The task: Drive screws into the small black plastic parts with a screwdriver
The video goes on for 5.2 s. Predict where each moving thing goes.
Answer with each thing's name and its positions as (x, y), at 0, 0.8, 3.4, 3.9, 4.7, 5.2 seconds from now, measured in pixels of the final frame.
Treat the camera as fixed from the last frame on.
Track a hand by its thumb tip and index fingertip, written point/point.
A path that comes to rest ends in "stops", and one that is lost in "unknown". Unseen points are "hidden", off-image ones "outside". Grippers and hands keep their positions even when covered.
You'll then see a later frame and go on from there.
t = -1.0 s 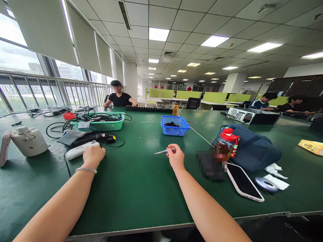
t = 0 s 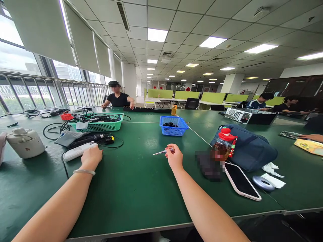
small clear-handled screwdriver: (164, 152) (167, 152) (156, 168) (161, 163) (157, 154) (159, 151)
left hand: (102, 150)/(97, 150) (150, 164)/(157, 149) (151, 163)/(154, 165) (152, 162)/(154, 165) (153, 161)/(156, 160) (152, 164)/(152, 156)

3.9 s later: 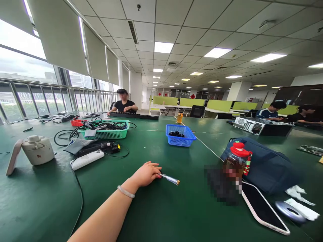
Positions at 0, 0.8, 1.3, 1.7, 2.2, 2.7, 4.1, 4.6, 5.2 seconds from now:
small clear-handled screwdriver: (169, 178) (165, 169) (167, 165) (168, 167) (167, 168) (171, 168) (168, 170) (160, 184) (161, 178)
small black plastic housing: hidden (159, 171) (157, 172) (158, 172) (158, 174) (156, 173) (155, 172) (155, 173) (152, 171)
left hand: (159, 176)/(161, 179) (160, 175)/(164, 174) (159, 178)/(159, 169) (154, 175)/(162, 170) (163, 179)/(164, 170) (160, 179)/(163, 165) (155, 177)/(162, 166) (153, 178)/(161, 165) (153, 176)/(157, 167)

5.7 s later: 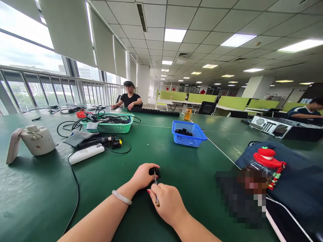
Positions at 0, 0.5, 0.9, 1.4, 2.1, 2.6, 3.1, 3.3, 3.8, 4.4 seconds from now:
small clear-handled screwdriver: (156, 188) (166, 180) (163, 186) (164, 183) (157, 188) (169, 179) (157, 189) (166, 180) (166, 183) (158, 188)
right hand: (152, 188)/(155, 197) (162, 177)/(160, 185) (159, 183)/(161, 196) (161, 180)/(158, 188) (154, 187)/(153, 193) (166, 173)/(161, 182) (153, 186)/(156, 196) (163, 178)/(162, 186) (162, 179)/(164, 189) (153, 186)/(156, 195)

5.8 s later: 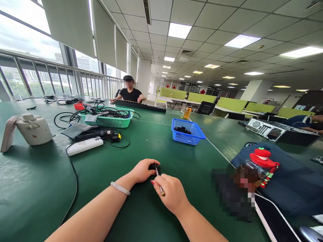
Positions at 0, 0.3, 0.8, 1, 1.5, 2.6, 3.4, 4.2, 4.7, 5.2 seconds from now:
small clear-handled screwdriver: (159, 181) (161, 179) (171, 172) (170, 176) (158, 185) (164, 175) (168, 172) (181, 160) (163, 159) (162, 155)
right hand: (155, 179)/(158, 189) (156, 178)/(159, 188) (172, 170)/(168, 174) (170, 173)/(168, 179) (157, 186)/(155, 189) (161, 175)/(161, 180) (166, 171)/(165, 175) (184, 159)/(180, 160) (164, 151)/(162, 154) (168, 151)/(160, 149)

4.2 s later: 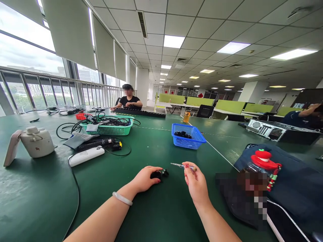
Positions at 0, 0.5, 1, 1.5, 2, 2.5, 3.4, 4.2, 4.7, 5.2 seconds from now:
small clear-handled screwdriver: (183, 166) (164, 165) (164, 161) (158, 165) (161, 163) (161, 164) (159, 164) (169, 153) (172, 160) (170, 163)
left hand: (159, 181)/(162, 169) (158, 183)/(162, 173) (158, 183)/(162, 173) (159, 182)/(160, 174) (159, 181)/(161, 171) (158, 178)/(161, 172) (158, 180)/(161, 173) (152, 168)/(156, 163) (149, 170)/(153, 171) (160, 177)/(162, 166)
right hand: (186, 165)/(182, 166) (165, 158)/(164, 161) (169, 157)/(161, 156) (159, 157)/(156, 160) (161, 157)/(161, 159) (167, 162)/(158, 157) (159, 158)/(161, 163) (175, 146)/(173, 151) (175, 152)/(174, 156) (172, 154)/(171, 156)

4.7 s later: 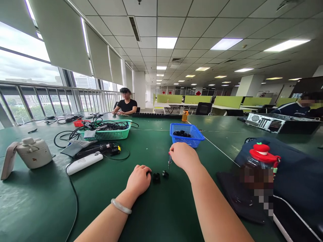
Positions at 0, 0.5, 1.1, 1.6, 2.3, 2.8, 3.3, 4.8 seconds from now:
small clear-handled screwdriver: (170, 161) (167, 164) (157, 164) (162, 163) (176, 173) (173, 177) (171, 178) (171, 180)
left hand: (148, 173)/(151, 173) (159, 179)/(160, 168) (161, 183)/(163, 173) (160, 180)/(162, 181) (135, 169)/(139, 170) (103, 161)/(103, 159) (104, 156)/(103, 153) (97, 161)/(99, 156)
right hand: (171, 152)/(171, 156) (169, 155)/(168, 157) (160, 157)/(159, 161) (167, 152)/(167, 156) (178, 163)/(181, 167) (176, 164)/(178, 167) stops

